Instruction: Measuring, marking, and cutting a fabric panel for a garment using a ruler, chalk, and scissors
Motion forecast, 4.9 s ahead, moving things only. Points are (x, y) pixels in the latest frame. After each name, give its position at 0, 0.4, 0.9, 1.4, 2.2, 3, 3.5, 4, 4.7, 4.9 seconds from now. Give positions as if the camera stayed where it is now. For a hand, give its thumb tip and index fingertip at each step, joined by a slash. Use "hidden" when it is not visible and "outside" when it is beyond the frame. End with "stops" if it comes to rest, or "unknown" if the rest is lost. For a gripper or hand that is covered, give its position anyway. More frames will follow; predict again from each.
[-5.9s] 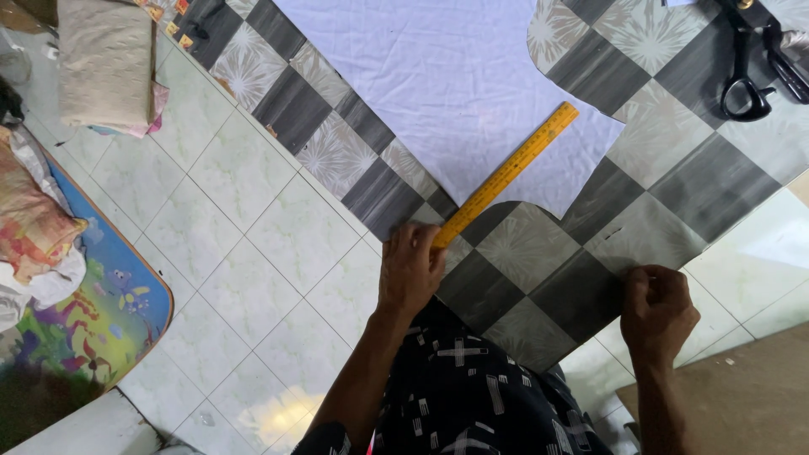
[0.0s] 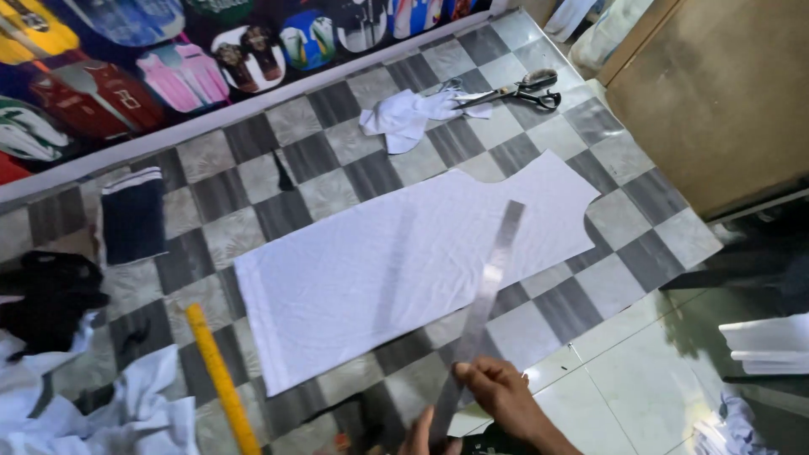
long steel ruler: (464, 354) (512, 334) (552, 316) (630, 283) (613, 278) (601, 270) stops
left hand: (464, 418)/(444, 392) (536, 383)/(505, 368) (574, 349)/(542, 328) (660, 308)/(624, 293) (637, 293)/(608, 285) (626, 287)/(600, 282) stops
right hand: (459, 363)/(474, 384) (656, 290)/(642, 290) (638, 260)/(640, 268) (612, 154)/(613, 155) (615, 147)/(605, 149) (614, 156)/(610, 159) stops

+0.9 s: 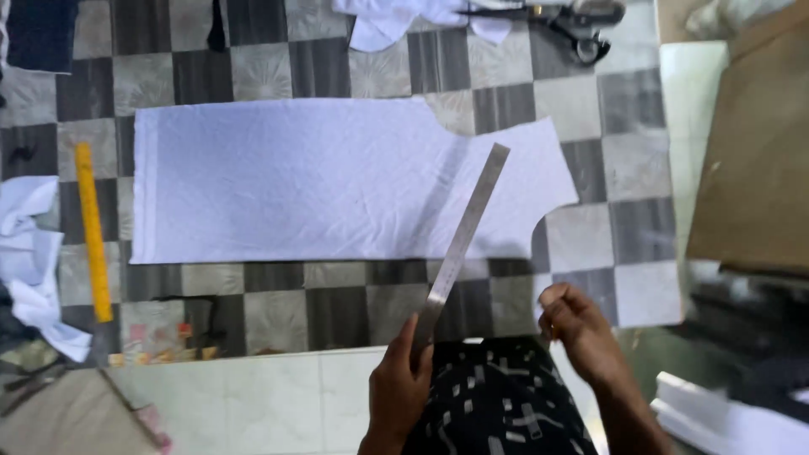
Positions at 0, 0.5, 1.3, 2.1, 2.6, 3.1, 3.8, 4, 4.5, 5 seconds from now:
long steel ruler: (432, 310) (535, 314) (529, 298) (523, 284) stops
left hand: (431, 351)/(415, 316) (547, 354)/(522, 321) (543, 324)/(517, 304) (537, 314)/(512, 296) (537, 313)/(511, 299) (537, 314)/(510, 301) stops
right hand: (549, 298)/(549, 307) (600, 160)/(602, 160) (629, 150)/(618, 146) (624, 160)/(619, 161) stops

